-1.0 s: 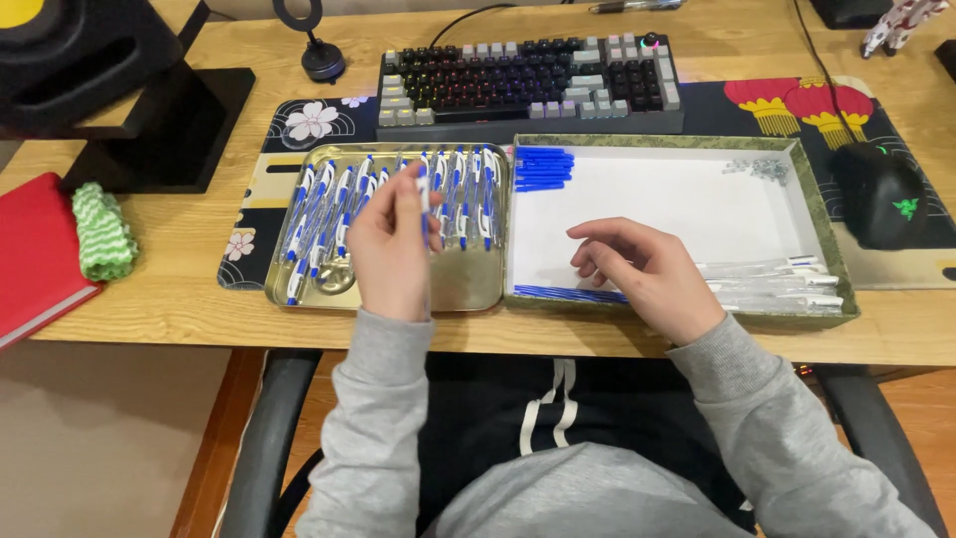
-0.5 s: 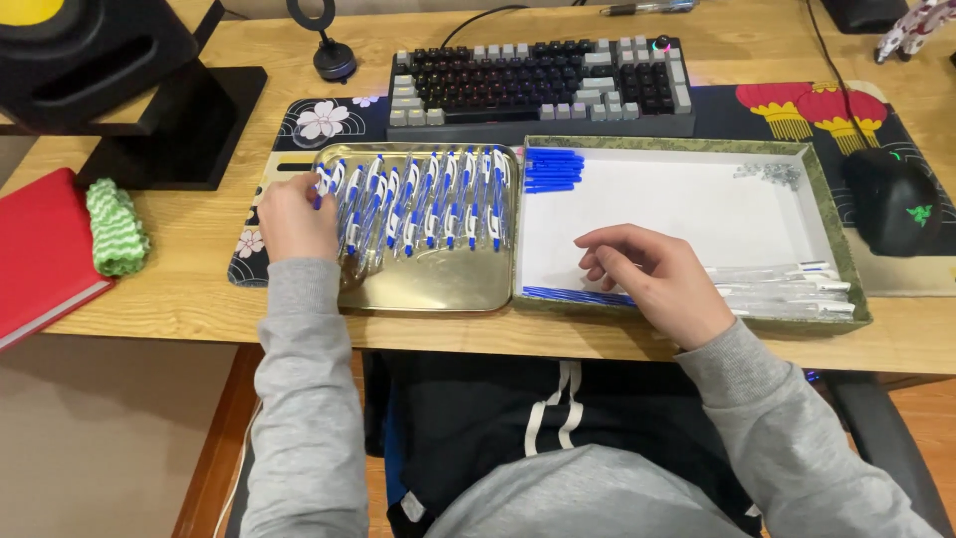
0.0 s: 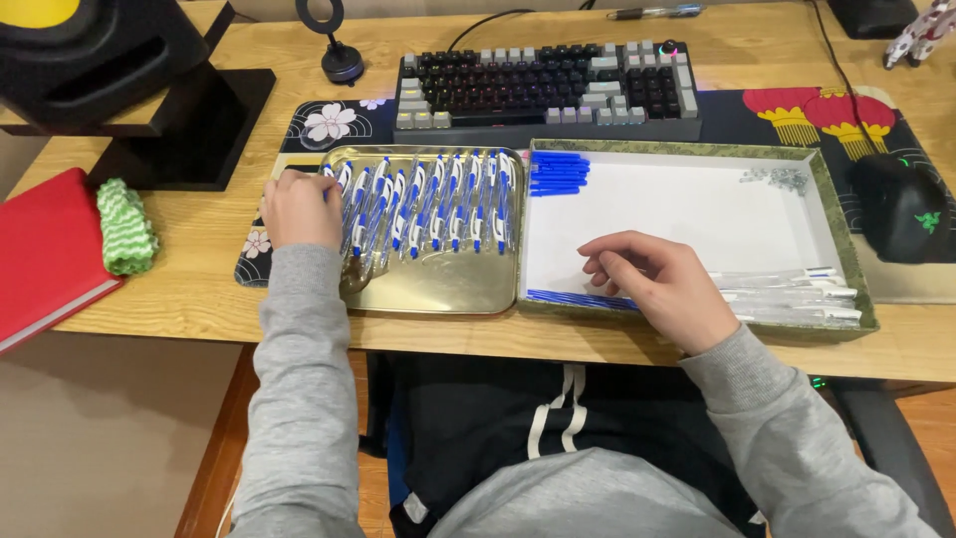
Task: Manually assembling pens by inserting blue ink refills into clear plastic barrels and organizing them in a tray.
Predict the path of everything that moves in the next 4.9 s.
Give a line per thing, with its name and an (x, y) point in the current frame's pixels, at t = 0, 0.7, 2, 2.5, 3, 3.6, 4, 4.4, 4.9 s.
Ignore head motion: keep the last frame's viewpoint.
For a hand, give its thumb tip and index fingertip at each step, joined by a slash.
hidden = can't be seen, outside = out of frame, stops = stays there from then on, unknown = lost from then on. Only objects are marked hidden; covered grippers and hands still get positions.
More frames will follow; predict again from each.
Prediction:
blue and white assembled pen: (324, 182) (317, 199) stops
left hand: (333, 192)/(334, 184) (338, 217)/(313, 184) (346, 259)/(301, 191) (385, 271)/(346, 190) (386, 254)/(367, 194) (427, 227)/(401, 184) (373, 205)/(358, 187) (400, 201)/(390, 178) (424, 216)/(422, 194)
right hand: (604, 260)/(583, 250) (602, 263)/(580, 255) (605, 259)/(580, 252) (605, 259)/(580, 252) (604, 260)/(579, 253) (606, 259)/(582, 252) (657, 245)/(640, 236) (662, 296)/(669, 290) (734, 271)/(732, 271)

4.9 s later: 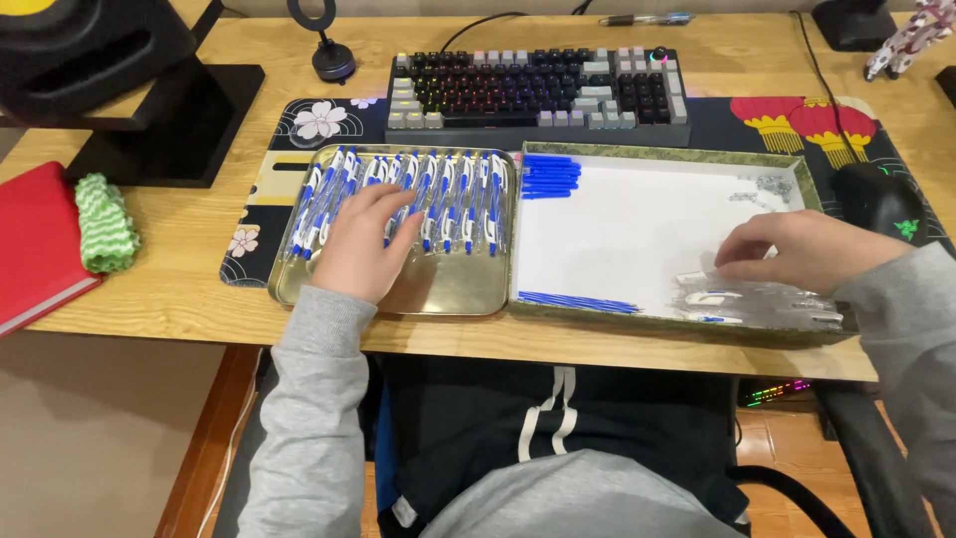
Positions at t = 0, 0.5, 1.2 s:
clear plastic pen barrel: (730, 278) (732, 276) (681, 183)
left hand: (417, 217)/(415, 195) (428, 221)/(427, 201) (480, 218)/(490, 201)
right hand: (723, 275)/(721, 275) (730, 279)/(727, 277) (692, 192)/(677, 178)

